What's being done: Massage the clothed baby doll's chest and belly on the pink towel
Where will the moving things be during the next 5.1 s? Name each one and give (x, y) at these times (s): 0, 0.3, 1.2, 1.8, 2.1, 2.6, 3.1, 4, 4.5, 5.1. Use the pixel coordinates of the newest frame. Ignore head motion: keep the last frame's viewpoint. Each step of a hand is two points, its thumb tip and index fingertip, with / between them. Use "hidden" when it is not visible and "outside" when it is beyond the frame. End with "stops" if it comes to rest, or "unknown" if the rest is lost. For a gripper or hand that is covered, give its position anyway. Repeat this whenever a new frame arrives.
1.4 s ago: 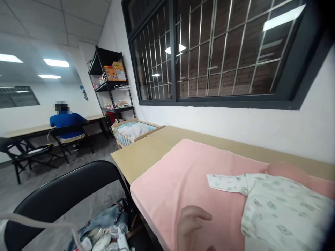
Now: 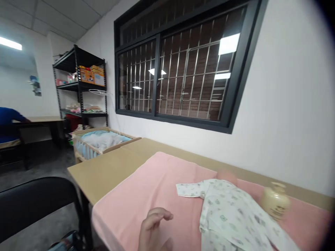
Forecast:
yellow lotion pump bottle: (275, 202) (275, 202) (273, 196) (274, 201) (276, 194) stops
left hand: (165, 240)/(162, 219) (204, 206)/(204, 200) (249, 169)/(260, 178) (251, 174)/(268, 186) (240, 166)/(262, 173) (231, 164)/(239, 161) (237, 171)/(246, 163) (215, 154)/(218, 151) (220, 170)/(225, 173) (224, 175)/(228, 180)

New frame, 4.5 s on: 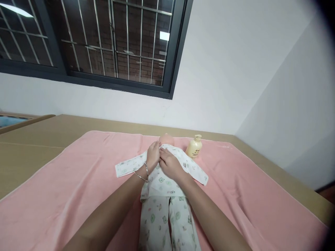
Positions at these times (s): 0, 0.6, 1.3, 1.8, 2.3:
left hand: (158, 141)/(162, 143) (161, 145)/(165, 148) (165, 151)/(164, 150) (166, 157)/(161, 155) (165, 152)/(162, 149)
right hand: (161, 158)/(155, 151) (165, 155)/(163, 148) (169, 155)/(169, 154) (171, 152)/(171, 147) (169, 153)/(168, 152)

